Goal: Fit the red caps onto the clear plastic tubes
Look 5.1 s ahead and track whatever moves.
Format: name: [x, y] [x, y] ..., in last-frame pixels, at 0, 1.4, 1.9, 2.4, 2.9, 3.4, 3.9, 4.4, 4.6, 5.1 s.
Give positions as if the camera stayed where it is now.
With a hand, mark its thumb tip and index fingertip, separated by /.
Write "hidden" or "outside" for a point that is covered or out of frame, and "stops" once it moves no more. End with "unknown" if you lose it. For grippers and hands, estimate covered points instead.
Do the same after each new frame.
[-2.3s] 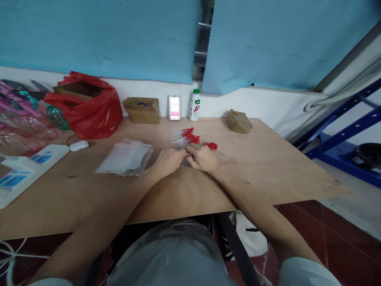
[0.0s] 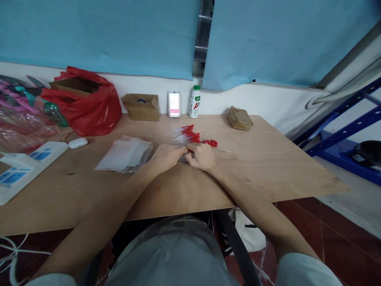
red cap: [187, 151] [190, 142] [218, 131] [214, 138] [213, 141] [212, 141] hidden hidden hidden hidden
clear plastic tube: [184, 154] [186, 145] [188, 152] hidden hidden hidden hidden hidden hidden hidden
red cap: hidden hidden hidden hidden hidden hidden [198, 141] [190, 143] [188, 144] [187, 149]
clear plastic tube: hidden hidden hidden hidden hidden hidden hidden [183, 144] [191, 144] [192, 149]
left hand: [182, 153]/[186, 153] [184, 146]/[183, 153] [189, 152]/[189, 152] [188, 154]/[188, 155] [189, 156]/[188, 153] [188, 154]/[188, 154] [186, 150]/[186, 152] [183, 146]/[186, 140] [185, 148]/[185, 151] [185, 151]/[182, 155]
right hand: [189, 153]/[189, 155] [189, 136]/[194, 147] [214, 132]/[214, 129] [215, 139]/[215, 138] [215, 140]/[214, 141] [213, 138]/[212, 138] [198, 142]/[196, 141] [194, 144]/[188, 142] [192, 147]/[186, 143] [192, 149]/[194, 150]

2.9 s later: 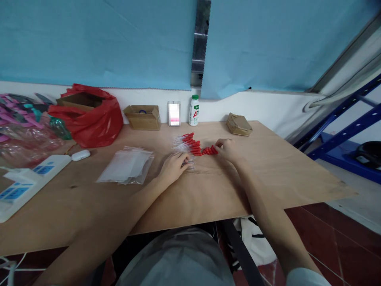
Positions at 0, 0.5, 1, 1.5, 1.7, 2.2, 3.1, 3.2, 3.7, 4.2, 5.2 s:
red cap: hidden hidden [199, 149] [191, 152] [189, 153] [188, 158] [216, 134] [206, 139] [197, 144] [194, 149] [188, 161]
clear plastic tube: hidden hidden hidden [185, 153] [192, 152] [193, 157] [223, 136] [197, 140] [187, 144] [183, 151] [191, 161]
left hand: [191, 165]/[189, 161] [190, 162]/[189, 162] [187, 158]/[188, 160] [185, 154]/[187, 148] [186, 156]/[186, 160] [187, 160]/[183, 163] [175, 150]/[176, 156] [182, 153]/[183, 154] [181, 150]/[178, 144] [183, 152]/[182, 160] [188, 156]/[178, 169]
right hand: [216, 147]/[215, 147] [214, 145]/[212, 145] [199, 149]/[197, 148] [195, 152]/[189, 150] [193, 155]/[187, 152] [193, 157]/[195, 158] [222, 134]/[218, 136] [210, 142]/[206, 141] [197, 148]/[196, 148] [186, 158]/[183, 152] [189, 162]/[195, 163]

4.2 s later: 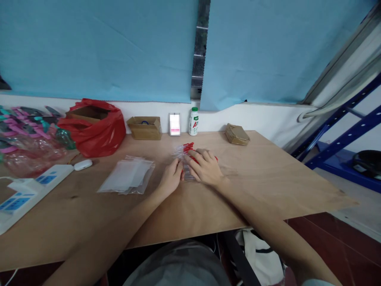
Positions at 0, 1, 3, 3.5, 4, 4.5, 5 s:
red cap: [194, 159] [189, 170] [176, 162] [176, 162] [187, 162] [213, 156] [211, 157]
clear plastic tube: [184, 160] [192, 170] [187, 162] [186, 166] hidden hidden hidden
left hand: [184, 161]/[183, 169] [189, 165]/[179, 178] [178, 163]/[176, 164] [179, 164]/[177, 164] [181, 163]/[181, 164] [178, 164]/[180, 167] [177, 165]/[179, 168]
right hand: [187, 168]/[184, 162] [190, 172]/[195, 172] [190, 162]/[190, 162] [188, 168]/[188, 168] [191, 163]/[190, 162] [213, 154]/[213, 155] [210, 155]/[212, 156]

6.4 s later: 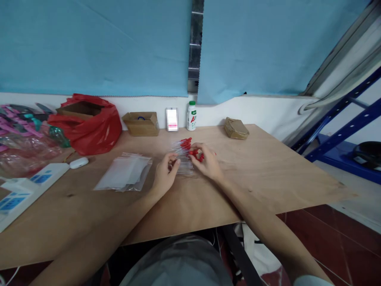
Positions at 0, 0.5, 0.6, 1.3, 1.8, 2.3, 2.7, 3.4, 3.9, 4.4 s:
red cap: [192, 153] [182, 163] [182, 162] [185, 162] [186, 160] [184, 160] [185, 163] [181, 165] stops
clear plastic tube: [183, 156] [186, 164] [186, 163] [190, 162] [192, 160] [192, 159] [190, 163] hidden hidden hidden
left hand: [179, 161]/[178, 157] [181, 164]/[181, 168] [180, 162]/[181, 167] [181, 160]/[175, 173] [178, 157]/[174, 171] [177, 156]/[172, 172] [180, 161]/[177, 172] [178, 169]/[179, 172] [179, 169]/[181, 174] [181, 168]/[182, 174]
right hand: [191, 157]/[190, 149] [183, 166]/[179, 159] [182, 164]/[182, 158] [193, 164]/[194, 166] [193, 161]/[195, 165] [193, 161]/[196, 164] [191, 163]/[192, 164] [187, 168]/[187, 168] stops

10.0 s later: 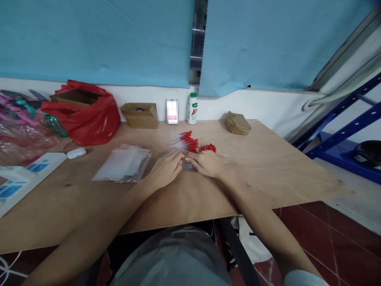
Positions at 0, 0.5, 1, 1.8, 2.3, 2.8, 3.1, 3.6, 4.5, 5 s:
red cap: [182, 160] [183, 163] [183, 164] [185, 164] [185, 159] [160, 139] [170, 151] [169, 154] [177, 154] [210, 137]
clear plastic tube: hidden hidden hidden [192, 164] [192, 158] [222, 135] [198, 142] [182, 152] hidden hidden
left hand: [179, 162]/[183, 164] [179, 166]/[183, 168] [181, 165]/[184, 168] [185, 166]/[183, 173] [184, 160]/[184, 167] [162, 142]/[165, 143] [172, 153]/[173, 152] [172, 154]/[170, 153] [174, 154]/[173, 153] [170, 154]/[170, 154]
right hand: [186, 159]/[192, 162] [184, 163]/[189, 163] [185, 164]/[191, 165] [195, 163]/[203, 169] [196, 157]/[204, 164] [227, 131]/[223, 140] [201, 144]/[202, 144] [186, 153]/[184, 151] [178, 157]/[176, 152] [212, 139]/[211, 139]

